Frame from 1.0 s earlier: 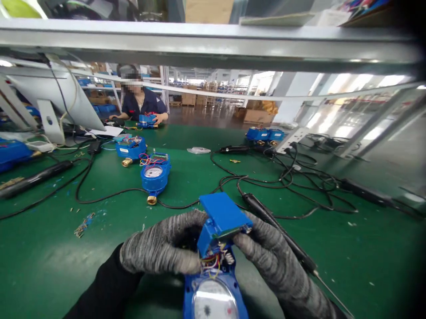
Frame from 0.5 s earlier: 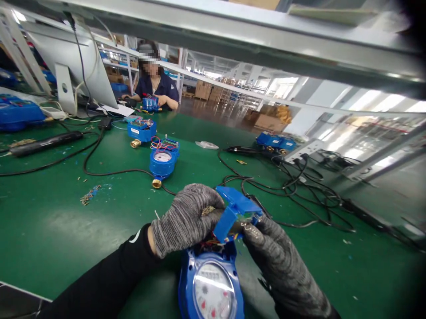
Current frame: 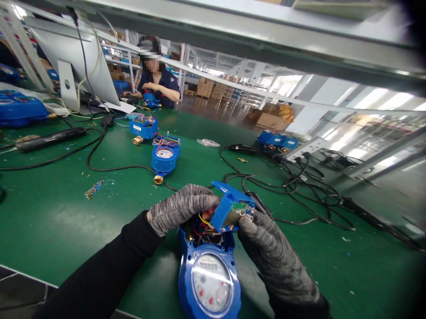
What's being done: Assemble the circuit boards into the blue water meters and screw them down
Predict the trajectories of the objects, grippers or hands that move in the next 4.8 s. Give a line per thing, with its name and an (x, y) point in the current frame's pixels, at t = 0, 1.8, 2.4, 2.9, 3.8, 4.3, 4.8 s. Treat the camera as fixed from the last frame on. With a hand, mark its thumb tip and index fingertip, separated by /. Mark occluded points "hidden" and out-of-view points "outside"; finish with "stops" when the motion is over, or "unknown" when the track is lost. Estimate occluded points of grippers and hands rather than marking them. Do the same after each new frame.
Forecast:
LCD circuit board in blue plastic holder: (231, 207) (216, 206) (221, 202) (227, 204) (217, 201) (210, 193) (213, 193)
right hand: (247, 234)/(236, 214) (239, 201)/(239, 194) (243, 206)/(235, 192) (244, 209)/(237, 191) (245, 195)/(236, 185) (242, 195)/(230, 180) (234, 214)/(230, 205)

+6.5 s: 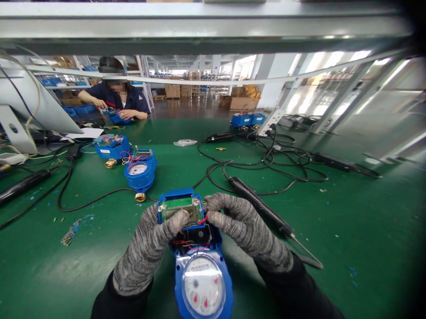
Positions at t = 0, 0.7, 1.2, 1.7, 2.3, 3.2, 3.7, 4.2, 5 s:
LCD circuit board in blue plastic holder: (180, 210) (182, 207) (186, 207) (183, 209) (178, 211) (183, 218) (167, 205) (167, 216) (174, 210)
left hand: (189, 214)/(196, 201) (193, 209)/(189, 202) (198, 211)/(191, 204) (194, 210)/(192, 204) (178, 208)/(181, 202) (180, 225)/(184, 221) (178, 218)/(176, 206) (183, 223)/(167, 205) (188, 219)/(179, 211)
right hand: (208, 215)/(208, 217) (207, 218)/(207, 211) (210, 214)/(209, 216) (209, 215)/(208, 216) (202, 215)/(201, 215) (195, 211)/(192, 213) (213, 214)/(212, 211) (207, 215)/(200, 205) (203, 217)/(196, 208)

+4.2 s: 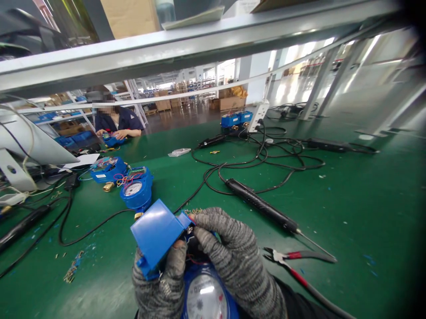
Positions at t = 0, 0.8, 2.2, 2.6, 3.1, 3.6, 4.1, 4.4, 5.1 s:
LCD circuit board in blue plastic holder: (160, 236) (166, 228) (191, 220) (192, 217) (194, 218) (186, 222) (184, 225) (185, 225) (190, 218)
left hand: (179, 240)/(162, 223) (181, 235)/(173, 228) (170, 237)/(169, 237) (170, 234)/(172, 230) (173, 233)/(174, 226) (163, 241)/(173, 231) (176, 248)/(186, 241) (182, 243)/(171, 256) (166, 232)/(173, 211)
right hand: (197, 229)/(189, 220) (194, 231)/(186, 223) (203, 222)/(191, 208) (215, 231)/(203, 219) (211, 226)/(202, 213) unknown

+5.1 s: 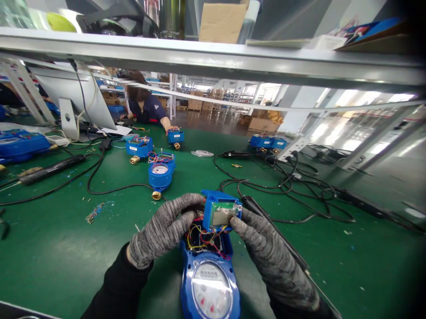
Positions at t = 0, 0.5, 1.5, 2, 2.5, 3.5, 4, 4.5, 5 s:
left hand: (197, 215)/(206, 200) (213, 231)/(229, 208) (208, 229)/(216, 203) (220, 236)/(231, 211) (216, 235)/(228, 208) (203, 222)/(212, 213) (185, 214)/(184, 206) (206, 228)/(208, 224) (210, 238)/(212, 228)

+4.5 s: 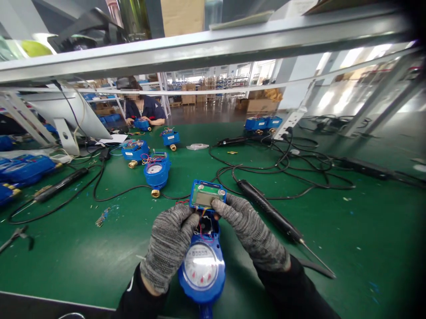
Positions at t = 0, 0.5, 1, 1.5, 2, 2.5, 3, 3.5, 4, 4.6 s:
left hand: (195, 215)/(198, 211) (199, 222)/(202, 213) (198, 219)/(200, 219) (199, 220)/(203, 212) (186, 220)/(183, 215) (181, 250)/(189, 241) (165, 232)/(178, 232) (177, 242)/(181, 238) (165, 227)/(161, 205) (180, 209)/(178, 205)

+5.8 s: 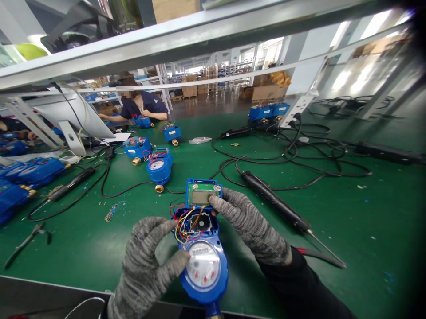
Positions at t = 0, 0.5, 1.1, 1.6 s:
left hand: (176, 247)/(171, 226) (181, 232)/(179, 221) (162, 231)/(174, 228) (188, 240)/(188, 244)
right hand: (212, 198)/(201, 188) (212, 198)/(200, 187) (212, 199)/(200, 189) (208, 200)/(201, 198)

